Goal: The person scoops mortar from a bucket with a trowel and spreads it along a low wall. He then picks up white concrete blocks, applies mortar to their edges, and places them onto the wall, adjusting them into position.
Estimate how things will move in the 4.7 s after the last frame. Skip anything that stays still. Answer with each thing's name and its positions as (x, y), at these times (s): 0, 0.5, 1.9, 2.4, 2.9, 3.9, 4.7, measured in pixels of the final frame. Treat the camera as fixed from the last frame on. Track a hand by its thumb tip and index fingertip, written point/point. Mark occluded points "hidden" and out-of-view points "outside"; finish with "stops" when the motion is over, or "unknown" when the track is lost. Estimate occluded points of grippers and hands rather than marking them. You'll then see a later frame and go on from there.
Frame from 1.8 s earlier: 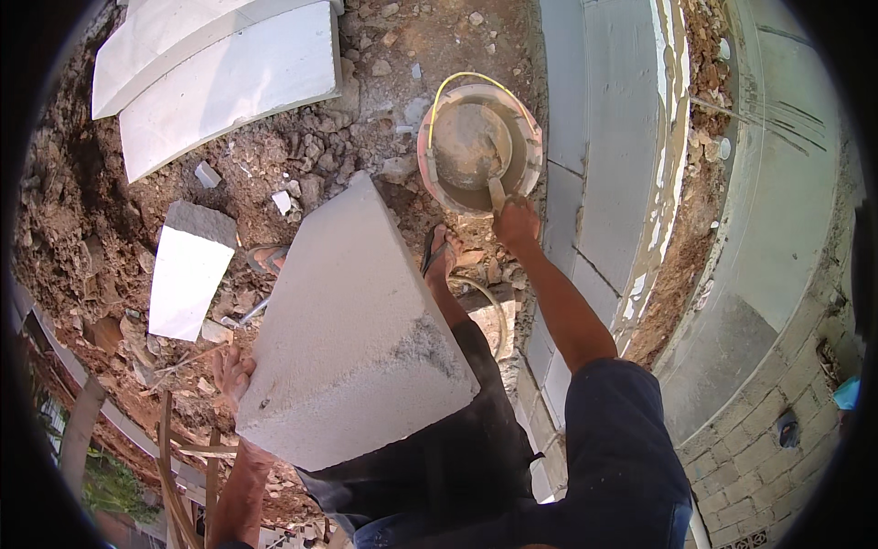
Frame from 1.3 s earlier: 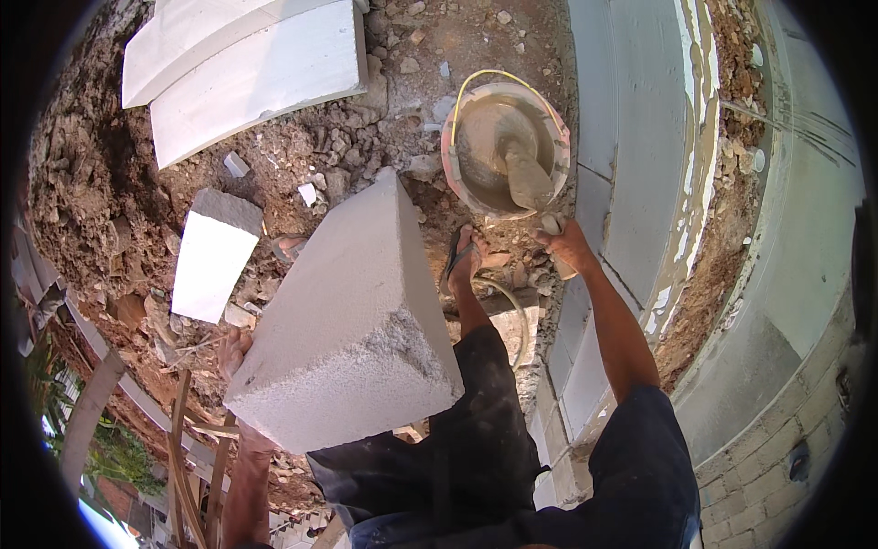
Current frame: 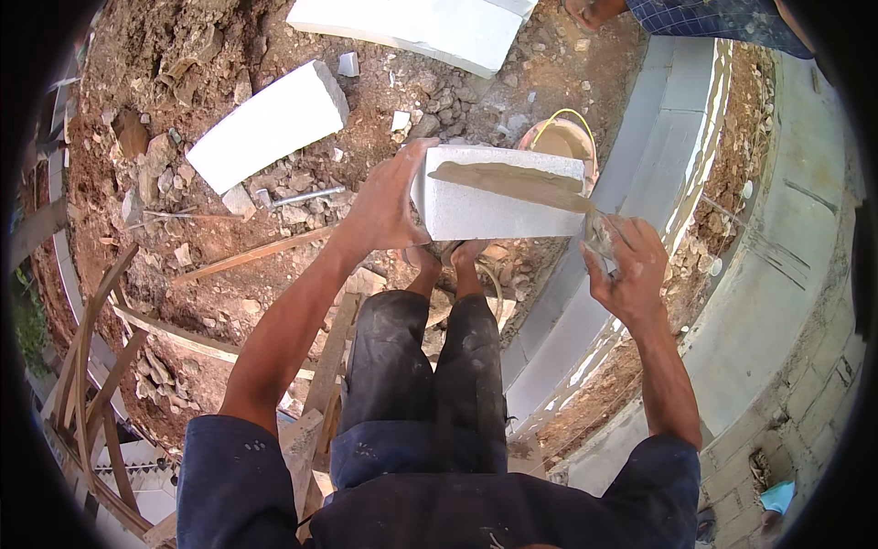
white concrete block: (501, 192) (492, 194) (424, 171) (483, 141) (488, 150) (439, 164) (486, 148)
trowel with wooden handle: (556, 200) (503, 239) (555, 200) (567, 178) (585, 173) (560, 198) (560, 198)
left hand: (431, 237)/(430, 142) (424, 228)/(419, 139) (365, 227)/(338, 170) (430, 193)/(397, 98) (433, 200)/(401, 106) (398, 213)/(392, 147) (437, 180)/(418, 122)
right hand: (593, 248)/(603, 224) (478, 292)/(497, 279) (559, 224)/(559, 226) (622, 237)/(634, 223) (616, 209)/(622, 191) (523, 221)/(532, 213) (549, 339)/(547, 339)

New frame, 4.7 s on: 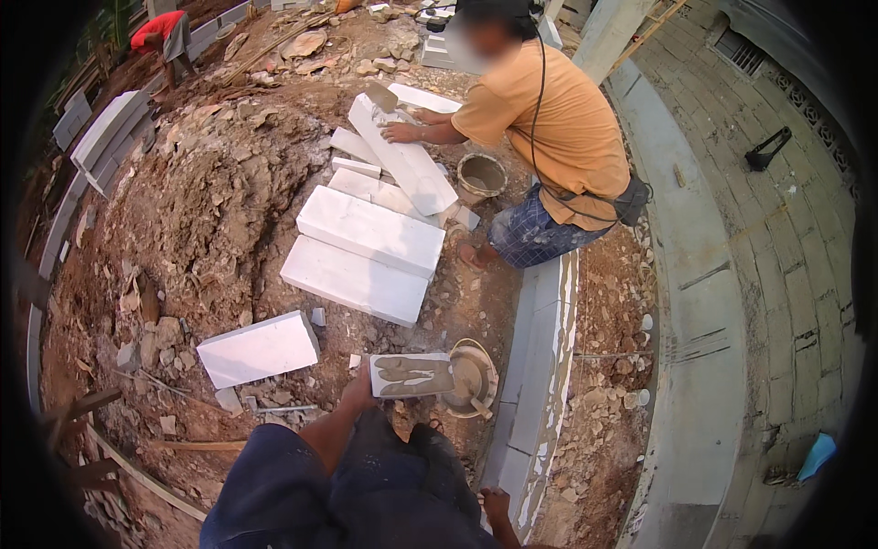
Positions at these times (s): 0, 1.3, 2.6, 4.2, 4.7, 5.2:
white concrete block: (412, 375) (380, 362) (412, 370) (414, 373) (414, 371) (421, 370)
left hand: (383, 398)/(369, 360) (350, 377)/(351, 343) (396, 394)/(376, 349) (389, 399)/(370, 354) stops
right hand: (480, 490)/(479, 492) (389, 534)/(386, 535) (504, 454)/(510, 453) (490, 490)/(497, 497) stops

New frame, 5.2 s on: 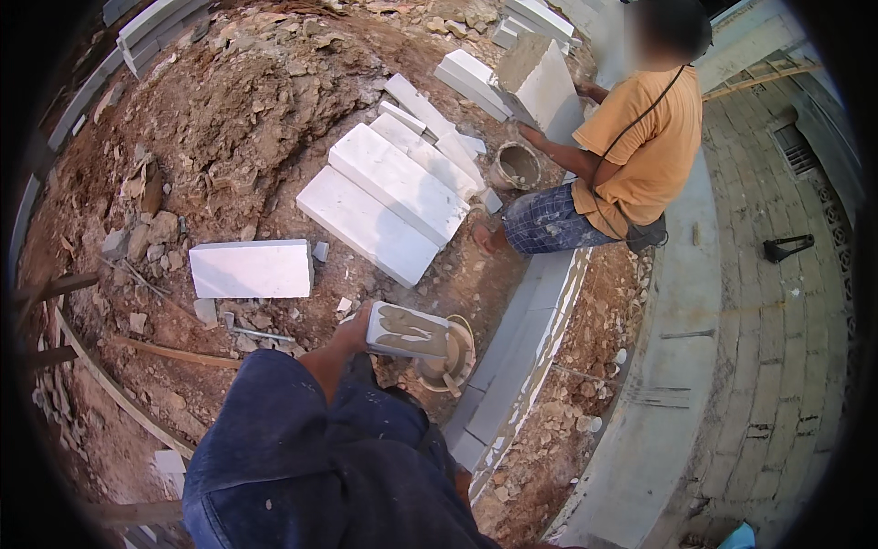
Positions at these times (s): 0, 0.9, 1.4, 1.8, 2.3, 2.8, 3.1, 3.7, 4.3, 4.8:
white concrete block: (409, 332) (405, 334) (392, 325) (373, 320) (374, 329) (375, 323) (368, 318) (370, 318) (363, 318) (370, 320)
left hand: (371, 346)/(365, 299) (367, 354)/(366, 306) (366, 347)/(369, 300) (341, 335)/(347, 304) (347, 334)/(345, 309) (344, 339)/(349, 308) (335, 294)/(345, 303) (340, 304)/(346, 303) (332, 294)/(339, 302) (338, 294)/(348, 306)
right hand: (444, 465)/(445, 468) (438, 473)/(437, 475) (426, 471)/(425, 474) (424, 462)/(421, 460) (436, 469)/(435, 468) (449, 466)/(450, 469) stops

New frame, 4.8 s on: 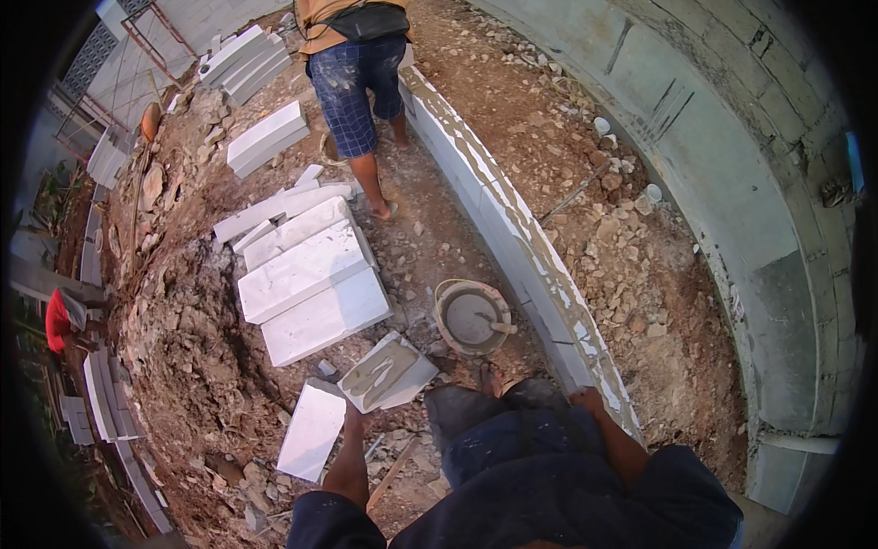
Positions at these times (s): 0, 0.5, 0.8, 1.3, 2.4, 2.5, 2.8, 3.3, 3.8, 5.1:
white concrete block: (387, 373) (382, 375) (384, 372) (385, 372) (392, 370) (396, 375) (394, 381) (398, 409) (385, 435) (383, 387)
left hand: (346, 389)/(364, 384) (378, 406)/(361, 385) (369, 401)/(360, 385) (367, 402)/(362, 384) (387, 409)/(356, 385) (389, 414)/(353, 390) (391, 413)/(357, 391) (387, 444)/(350, 416) (353, 452)/(337, 428) (397, 387)/(413, 373)
right hand: (568, 398)/(572, 397) (566, 400)/(568, 399) (565, 399)/(568, 399) (565, 400)/(570, 400) (555, 404)/(560, 403) (536, 410)/(539, 410) (483, 405)/(489, 397) (452, 389)/(431, 359) (428, 417)/(407, 383) (391, 442)/(388, 367)

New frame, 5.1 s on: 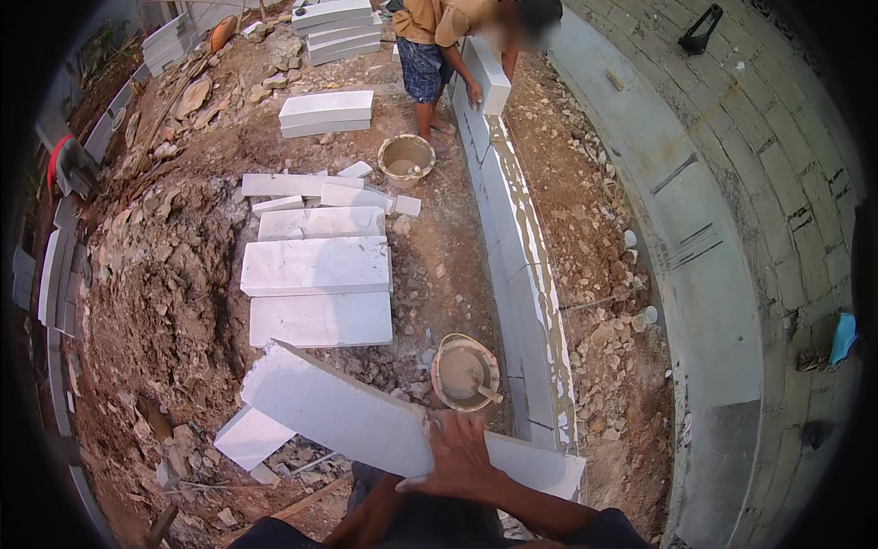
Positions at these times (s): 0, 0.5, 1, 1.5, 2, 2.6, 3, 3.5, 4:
white concrete block: (398, 425) (482, 320) (585, 250) (569, 175) (540, 159) (527, 157) stops
left hand: (401, 425)/(415, 415) (459, 346)/(478, 334) (536, 261)/(551, 278) (455, 304)/(438, 287) (457, 294)/(437, 279) (458, 294)/(438, 279) (461, 294)/(441, 278) (465, 292)/(446, 276) (467, 299)/(448, 281)
right hand: (412, 487)/(431, 418) (513, 403)/(566, 333) (598, 274)/(636, 252) (572, 180)/(593, 175) (543, 159)/(556, 153) (526, 154)/(541, 151) (521, 153)/(538, 149) stops

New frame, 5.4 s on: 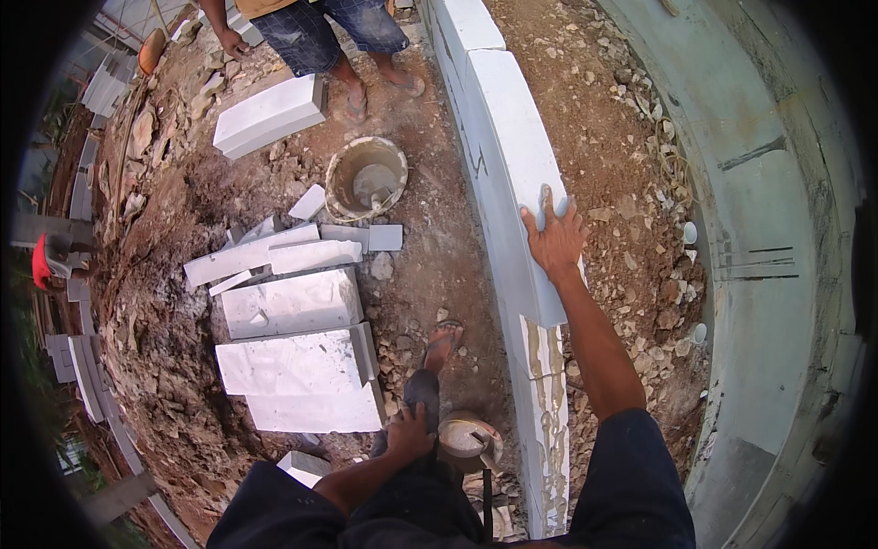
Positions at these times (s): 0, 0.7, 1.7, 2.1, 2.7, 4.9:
white concrete block: (521, 185) (533, 199) (529, 214) (516, 181) (500, 200) (536, 210)
left hand: (435, 436)/(419, 403) (435, 443)/(416, 410) (503, 293)/(510, 298) (495, 289)/(504, 292) (465, 298)/(466, 306) (540, 220)/(528, 210)
right hand: (525, 210)/(548, 189) (527, 207)/(546, 185) (521, 204)/(543, 179) (513, 201)/(534, 179) (499, 195)/(521, 173) (537, 294)/(567, 266)

